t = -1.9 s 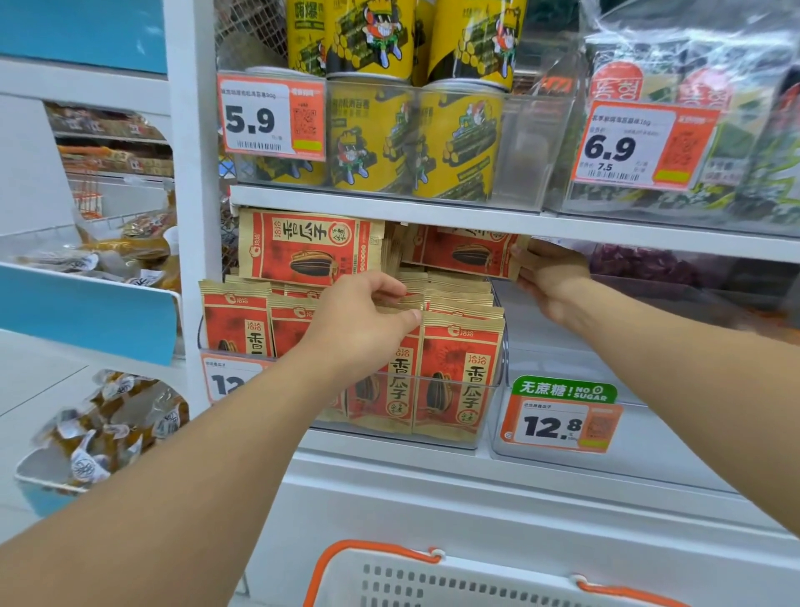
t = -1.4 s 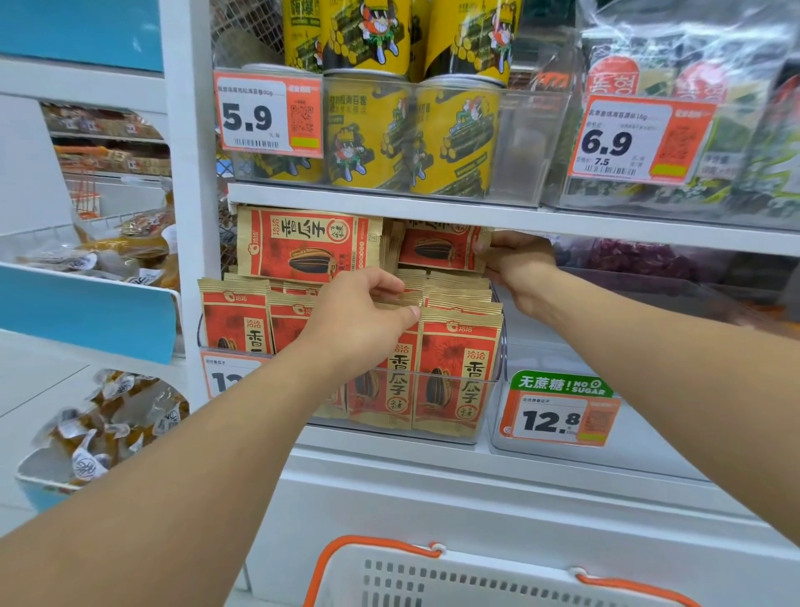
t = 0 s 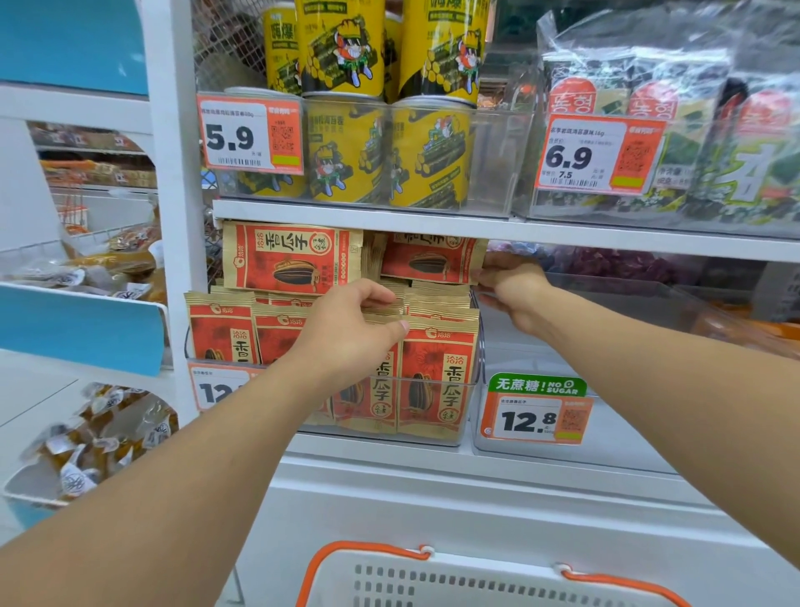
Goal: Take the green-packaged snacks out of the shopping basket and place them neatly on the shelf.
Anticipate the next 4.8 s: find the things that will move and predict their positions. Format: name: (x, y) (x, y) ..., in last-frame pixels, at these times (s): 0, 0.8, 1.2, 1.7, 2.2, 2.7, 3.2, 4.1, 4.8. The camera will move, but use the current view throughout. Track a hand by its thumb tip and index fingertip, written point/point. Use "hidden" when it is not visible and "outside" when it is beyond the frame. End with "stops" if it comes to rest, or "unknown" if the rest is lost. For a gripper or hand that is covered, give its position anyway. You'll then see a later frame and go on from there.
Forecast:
red sunflower seed packet: hidden hidden hidden hidden hidden hidden outside outside (436, 432)
left hand: (408, 315)/(399, 294) (404, 314)/(393, 292) (403, 311)/(394, 290) (402, 313)/(392, 290) (400, 313)/(389, 288) (398, 313)/(388, 291) (389, 309)/(377, 291) outside (398, 352)/(406, 390)
right hand: (472, 275)/(466, 265) (465, 279)/(461, 266) (482, 276)/(472, 273) (472, 281)/(468, 273) (490, 257)/(485, 243) (465, 252)/(457, 248) (470, 257)/(465, 253) outside (534, 455)/(502, 443)

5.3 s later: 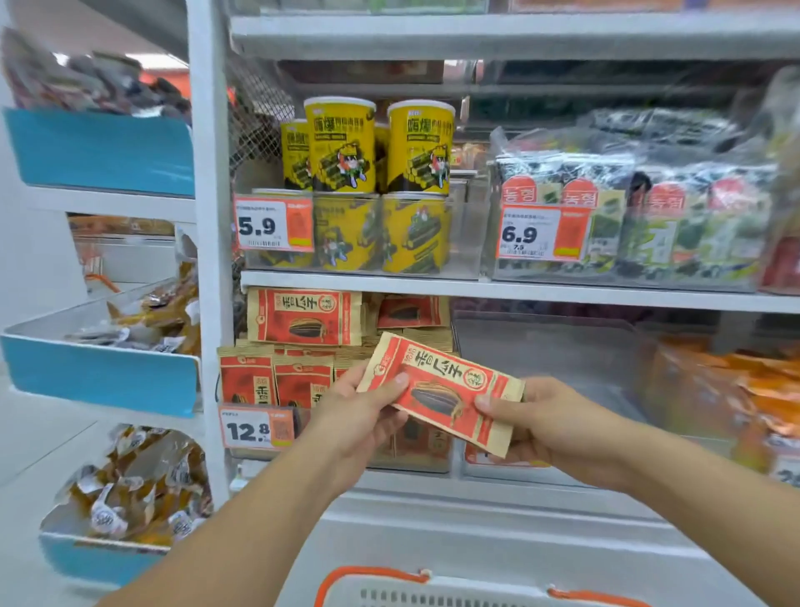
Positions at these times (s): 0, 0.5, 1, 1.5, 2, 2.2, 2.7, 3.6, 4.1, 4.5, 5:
red sunflower seed packet: (440, 392) (444, 321) (421, 315) (421, 317) (419, 316) (411, 316) (405, 317) (398, 317) stops
green sunflower seed packet: hidden hidden hidden hidden hidden hidden hidden hidden outside (574, 556) (590, 367)
left hand: (409, 377)/(405, 363) (359, 361)/(351, 345) (360, 365)/(349, 346) (359, 367)/(348, 348) (358, 367)/(347, 347) (359, 368)/(348, 347) (355, 371)/(345, 351) outside outside (592, 606)/(569, 574) (476, 411)/(468, 384)
right hand: (475, 402)/(462, 410) (481, 324)/(473, 329) (459, 314)/(455, 308) (458, 313)/(451, 308) (457, 313)/(448, 311) (444, 314)/(435, 313) (431, 323)/(435, 312) outside outside (621, 497)/(613, 514) (612, 383)/(617, 373)

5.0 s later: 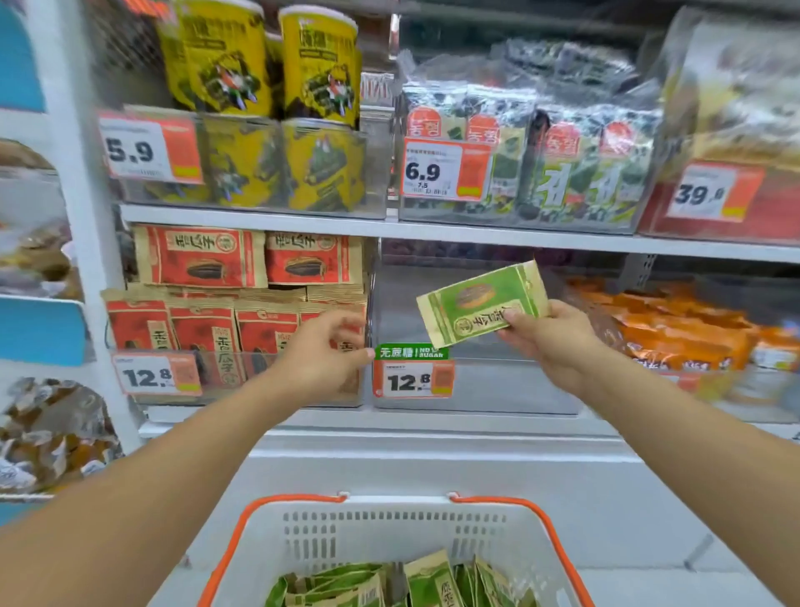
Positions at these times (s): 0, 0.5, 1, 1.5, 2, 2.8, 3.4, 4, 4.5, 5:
green sunflower seed packet: (482, 304) (413, 292) (402, 286) (399, 285) (399, 285) (399, 285) (399, 285) (399, 285) hidden hidden
green sunflower seed packet: (496, 584) (496, 584) (496, 584) (496, 584) outside (516, 512) (454, 361) (415, 303) (403, 296) (397, 293)
left hand: (375, 348)/(371, 323) (375, 316)/(381, 316) (376, 321)/(381, 326) (391, 349)/(382, 364) outside/(449, 606) (470, 536)/(466, 455) (438, 367)/(431, 349) (376, 327)/(381, 321) (382, 330)/(386, 331) (393, 325)/(391, 339)
right hand: (504, 319)/(510, 310) (421, 289)/(428, 271) (412, 281)/(426, 278) (436, 273)/(439, 280) outside (541, 487)/(542, 488) (490, 349)/(486, 341) (429, 292)/(431, 275) (405, 296)/(418, 289) (418, 295)/(432, 282)

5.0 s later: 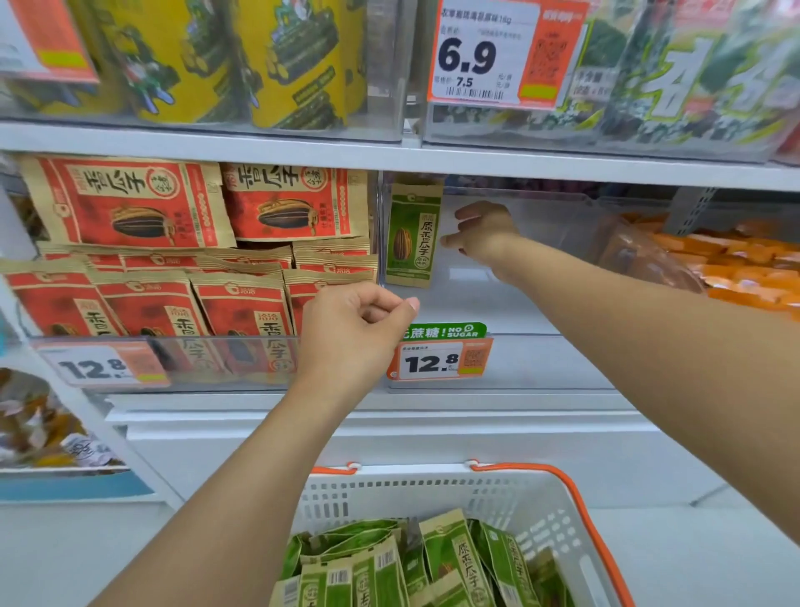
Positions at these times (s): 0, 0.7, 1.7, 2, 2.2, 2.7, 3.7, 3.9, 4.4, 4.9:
green sunflower seed packet: (505, 566) (503, 567) (529, 401) (513, 359) (502, 370) (516, 361) (442, 265) (426, 257) (415, 249) (411, 247)
left hand: (414, 298)/(411, 319) outside (549, 537)/(500, 573) (506, 366)/(497, 355) (513, 364)/(503, 347) (531, 376)/(521, 356) (386, 324)/(383, 312) (389, 335)/(388, 325) (395, 343)/(376, 331) (430, 425)/(409, 431)
right hand: (436, 240)/(452, 221) outside (617, 386)/(597, 346) (603, 400)/(592, 373) (562, 437)/(558, 419) (544, 367)/(514, 352) (455, 256)/(455, 233) (435, 244)/(434, 214) (424, 240)/(447, 194) (499, 230)/(511, 264)

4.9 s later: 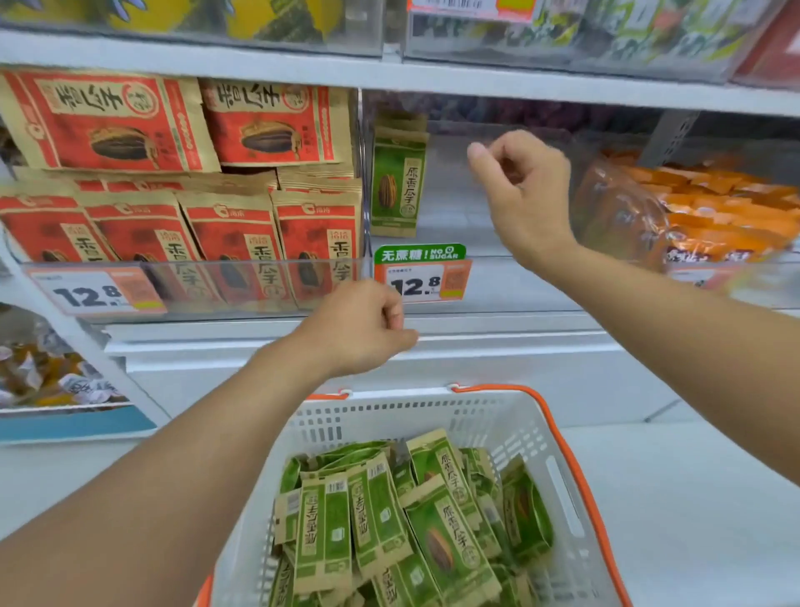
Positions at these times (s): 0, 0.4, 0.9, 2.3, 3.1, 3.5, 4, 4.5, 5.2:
green sunflower seed packet: (526, 511) (535, 526) (521, 502) (531, 302) (553, 180) (423, 194) (397, 187) (393, 181) (393, 181)
left hand: (415, 337)/(395, 340) (468, 494)/(452, 457) (496, 485)/(478, 452) (569, 348)/(494, 261) (401, 220)/(402, 232) (376, 240)/(361, 234) (389, 248)/(369, 238) (402, 261)/(368, 254) (442, 453)/(417, 433)
right hand: (477, 149)/(489, 183) (561, 542)/(535, 508) (570, 550)/(561, 552) (523, 275)/(516, 270) (556, 180)/(546, 166) (432, 206)/(431, 179) (395, 193)/(422, 173) (453, 151)/(470, 161) (440, 533)/(461, 526)

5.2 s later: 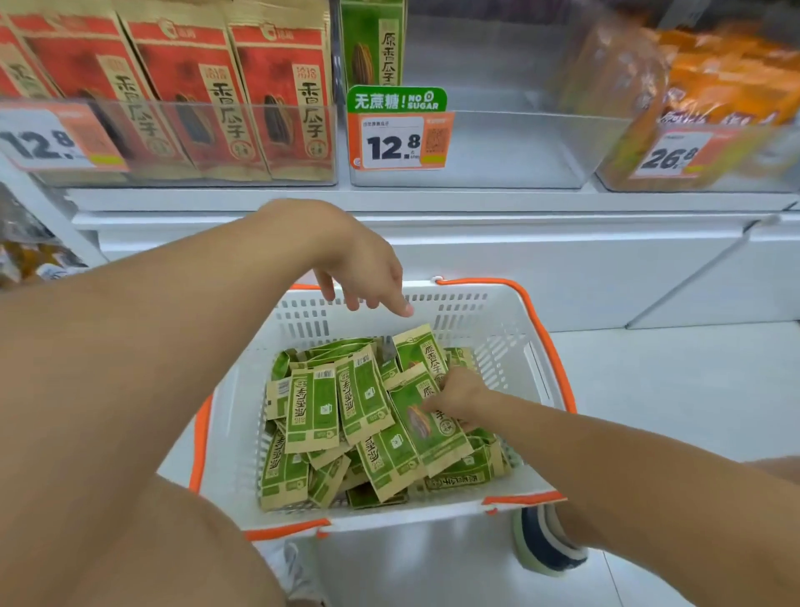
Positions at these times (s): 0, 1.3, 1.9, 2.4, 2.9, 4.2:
green sunflower seed packet: (426, 419) (479, 104) outside (400, 44) (376, 39) (372, 32)
left hand: (418, 310)/(396, 301) (483, 107)/(486, 113) (436, 70)/(387, 18) (335, 83)/(341, 85) (327, 103)/(321, 92) (361, 110)/(345, 106)
right hand: (421, 407)/(441, 402) (497, 69)/(484, 101) outside (412, 70)/(420, 55) (382, 57)/(409, 39) (392, 43)/(408, 48)

